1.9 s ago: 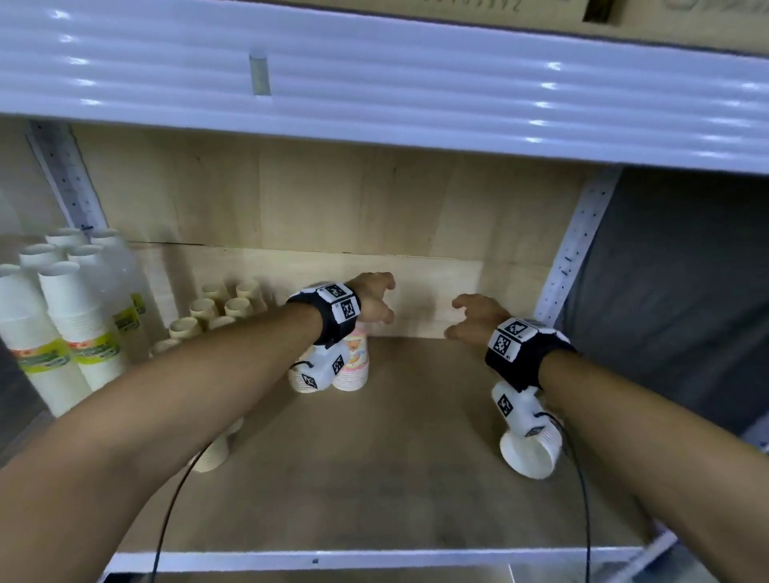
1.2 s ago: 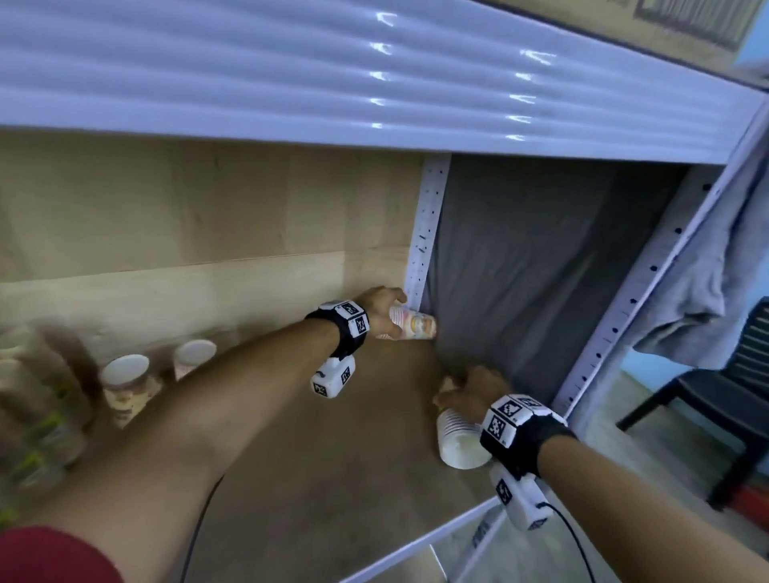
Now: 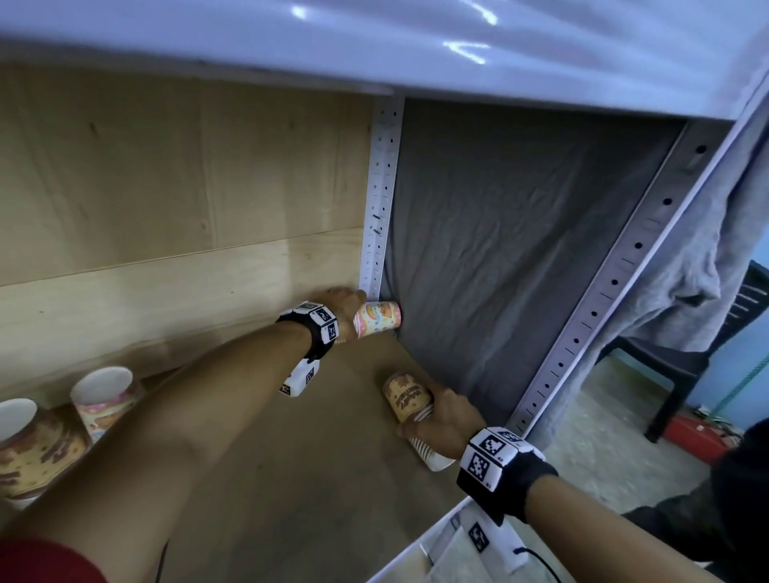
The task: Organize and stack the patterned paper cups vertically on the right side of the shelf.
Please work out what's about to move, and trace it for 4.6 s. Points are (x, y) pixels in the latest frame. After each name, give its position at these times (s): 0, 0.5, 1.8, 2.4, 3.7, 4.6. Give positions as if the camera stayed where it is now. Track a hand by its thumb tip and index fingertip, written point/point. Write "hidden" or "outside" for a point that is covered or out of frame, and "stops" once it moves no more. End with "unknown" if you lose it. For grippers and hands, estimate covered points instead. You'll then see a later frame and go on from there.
pink patterned cup stack: (376, 317) (352, 325) (267, 427) (264, 433) (246, 374) (245, 353)
brown patterned cup stack: (416, 415) (407, 396) (323, 410) (326, 422) (309, 369) (297, 339)
left hand: (359, 337)/(359, 312) (344, 361)/(341, 315) (283, 457)/(265, 408) (280, 372)/(258, 345) (248, 320)/(248, 289) (245, 318)/(251, 292)
right hand: (398, 429)/(418, 391) (393, 416)/(421, 377) (308, 419)/(336, 372) (308, 386)/(310, 337) (287, 323)/(289, 301) (278, 316)/(277, 306)

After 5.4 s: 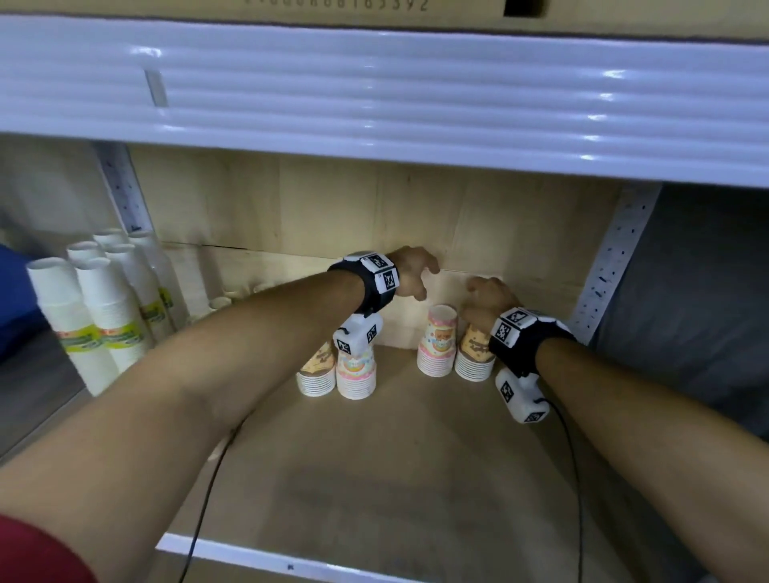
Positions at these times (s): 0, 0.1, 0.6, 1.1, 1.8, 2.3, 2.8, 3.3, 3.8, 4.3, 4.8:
brown patterned cup stack: (317, 369) (317, 369) (317, 369) (301, 362) (352, 349) (435, 364) (453, 364) (457, 365) (467, 365) (485, 376) (492, 374)
pink patterned cup stack: (356, 370) (356, 370) (356, 370) (351, 364) (399, 376) (437, 422) (442, 427) (442, 427) (445, 429) (441, 399) (440, 366)
left hand: (423, 294)/(434, 268) (407, 290)/(416, 267) (325, 322)/(333, 303) (318, 336)/(324, 312) (381, 326)/(388, 300) (460, 347)/(469, 330) (458, 356)/(470, 336) (451, 396)/(457, 365) (456, 413)/(464, 388) (450, 377)/(457, 357) (450, 350)/(449, 331)
right hand: (459, 309)/(467, 288) (446, 308)/(453, 285) (354, 334)/(363, 308) (349, 347)/(354, 331) (398, 354)/(413, 340) (453, 399)/(457, 379) (462, 418)/(464, 386) (456, 372)/(464, 346) (463, 359)/(464, 352) (473, 355)/(477, 329) (482, 356)/(482, 336)

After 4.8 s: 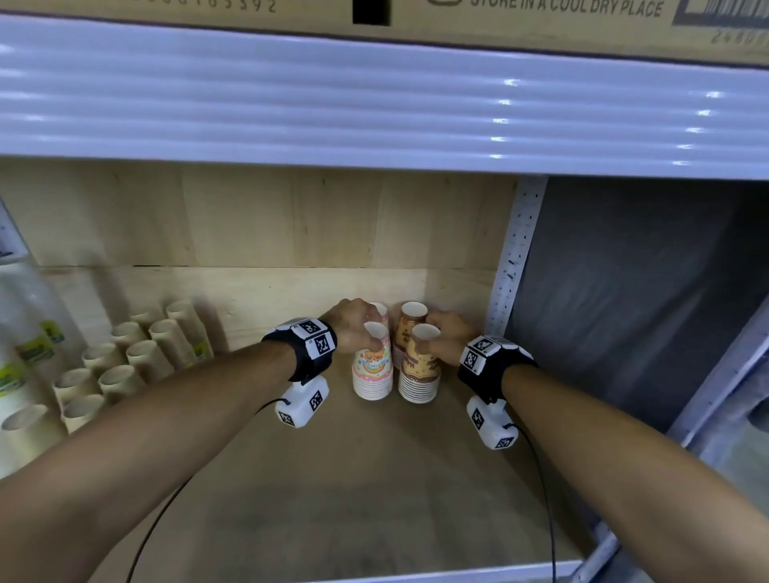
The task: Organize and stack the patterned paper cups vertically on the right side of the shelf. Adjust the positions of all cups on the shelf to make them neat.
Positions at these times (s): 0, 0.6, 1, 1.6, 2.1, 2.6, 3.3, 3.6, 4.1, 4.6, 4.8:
brown patterned cup stack: (421, 363) (415, 365) (414, 363) (415, 363) (413, 366) (396, 370) (365, 377) stops
pink patterned cup stack: (373, 363) (374, 366) (373, 366) (375, 366) (372, 368) (307, 386) stops
tan paper cup pack: (34, 434) (34, 434) (34, 434) (34, 434) (34, 434) (34, 434) (34, 434) (22, 490) (14, 494) (71, 473) (134, 424)
tan paper cup pack: (87, 414) (87, 414) (87, 414) (87, 414) (87, 414) (87, 414) (87, 414) (87, 473) (70, 484) (128, 448) (190, 408)
left hand: (382, 346)/(380, 327) (383, 351)/(382, 335) (384, 351)/(383, 332) (386, 352)/(384, 337) (383, 343)/(378, 315) (254, 328)/(255, 314) (13, 413)/(31, 395) (30, 429)/(44, 397) (24, 449)/(50, 420) (88, 411)/(109, 392) (151, 370)/(168, 355)
right hand: (413, 348)/(412, 329) (407, 354)/(407, 320) (408, 347)/(412, 332) (407, 350)/(415, 337) (404, 342)/(412, 313) (301, 316)/(313, 290) (59, 418)/(76, 405) (48, 441)/(62, 426) (67, 439)/(61, 430) (121, 402)/(128, 379) (190, 362)/(192, 344)

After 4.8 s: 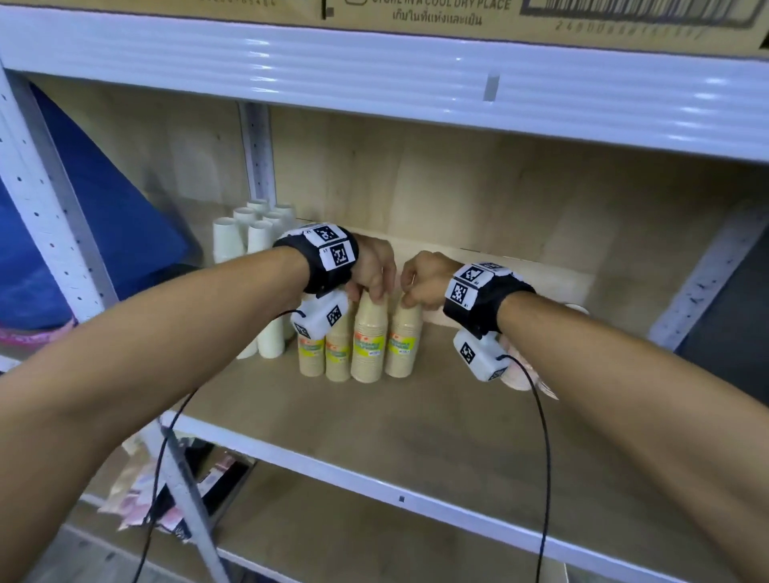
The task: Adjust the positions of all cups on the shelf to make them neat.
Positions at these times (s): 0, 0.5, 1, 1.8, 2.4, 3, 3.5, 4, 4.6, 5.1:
tan paper cup pack: (369, 338) (422, 302) (434, 288) (429, 280) stops
tan paper cup pack: (404, 338) (456, 312) (455, 296) (454, 290) stops
tan paper cup pack: (311, 353) (311, 353) (311, 353) (311, 353) (311, 353) (311, 353) (310, 340) (364, 339) (421, 313) (430, 310)
tan paper cup pack: (338, 350) (338, 350) (338, 350) (338, 350) (338, 350) (338, 350) (336, 345) (396, 348) (473, 326) (475, 313)
left hand: (378, 303)/(387, 295) (425, 279)/(438, 272) (434, 270)/(440, 266) (439, 260)/(439, 243) (341, 269)/(348, 256) (319, 307)/(326, 294) (320, 314)/(329, 300) (374, 306)/(380, 295) (430, 287)/(435, 278) (438, 287)/(444, 281)
right hand: (405, 304)/(405, 291) (466, 290)/(463, 280) (462, 279)/(458, 276) (461, 264)/(464, 251) (365, 272)/(369, 263) (335, 314)/(340, 308) (337, 318)/(344, 305) (392, 321)/(402, 304) (475, 310)/(480, 292) (483, 289)/(487, 285)

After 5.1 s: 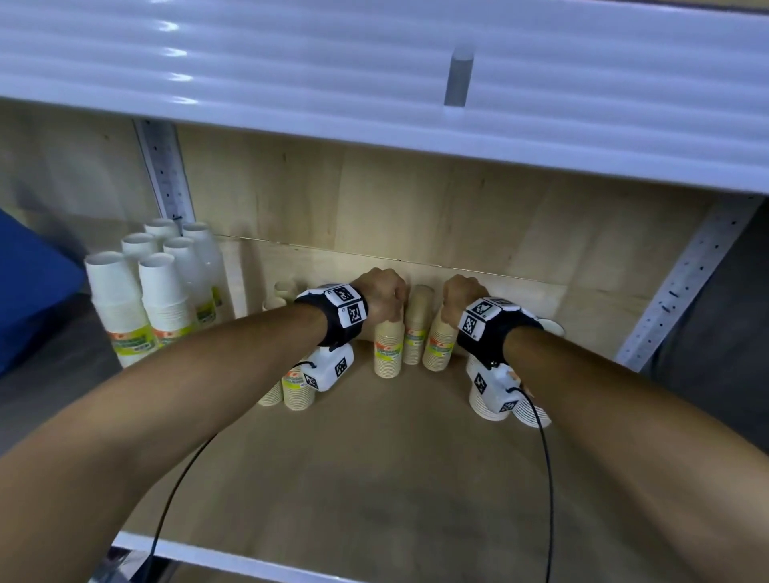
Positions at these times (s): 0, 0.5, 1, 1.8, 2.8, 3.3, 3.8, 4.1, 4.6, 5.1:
tan paper cup pack: (440, 340) (440, 336) (440, 335) hidden (444, 306) stops
tan paper cup pack: (270, 394) (270, 394) (270, 394) (270, 394) (210, 403) (293, 405) (403, 376) (425, 357) (425, 345) (422, 347)
tan paper cup pack: (298, 386) (298, 386) (298, 386) (298, 386) (294, 380) (359, 381) (437, 373) (448, 362) (445, 356) (445, 356)
left hand: (396, 315)/(402, 307) (398, 317)/(402, 306) (403, 305)/(404, 288) (270, 306)/(278, 299) (271, 339)/(279, 326) (337, 331)/(343, 320) (413, 322)/(419, 314) (428, 316)/(432, 314) (435, 311)/(430, 312) (428, 318)/(428, 313)
right hand: (447, 310)/(451, 304) (448, 315)/(448, 305) (441, 292)/(448, 283) (287, 310)/(289, 307) (289, 346)/(304, 331) (353, 344)/(367, 325) (431, 339)/(444, 331) (446, 331)/(452, 321) (447, 320)/(453, 319) (441, 319)/(446, 318)

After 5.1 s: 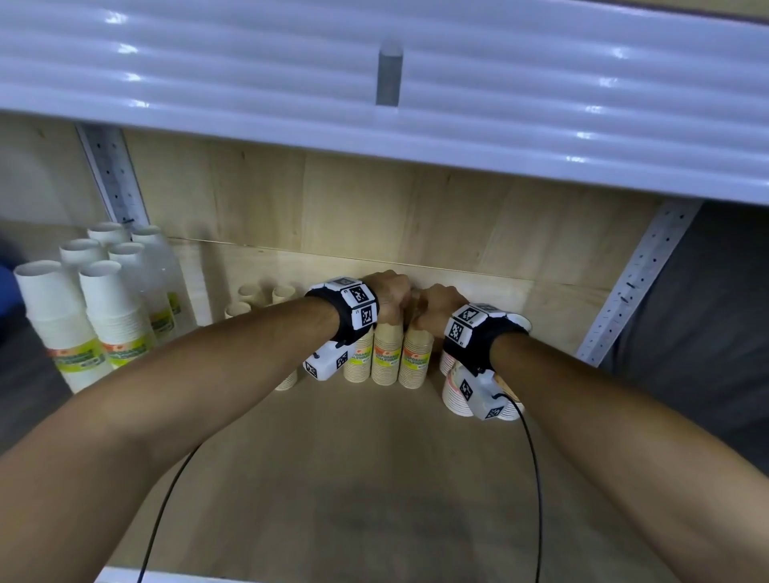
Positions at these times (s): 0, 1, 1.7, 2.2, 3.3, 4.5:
tan paper cup pack: (416, 356) hidden (418, 323) (418, 323) hidden hidden
tan paper cup pack: hidden (242, 356) (240, 359) (243, 363) (353, 369) (352, 372)
tan paper cup pack: (286, 380) (286, 380) (258, 362) (266, 369) (386, 379) (383, 381)
left hand: (398, 318)/(398, 313) (277, 284)/(276, 263) (244, 326)/(250, 313) (248, 335)/(259, 316) (367, 338)/(367, 326) (288, 278)/(290, 253)
right hand: (412, 319)/(416, 317) (296, 290)/(306, 274) (255, 320)/(265, 319) (272, 335)/(280, 316) (388, 344)/(388, 335) (324, 301)/(330, 278)

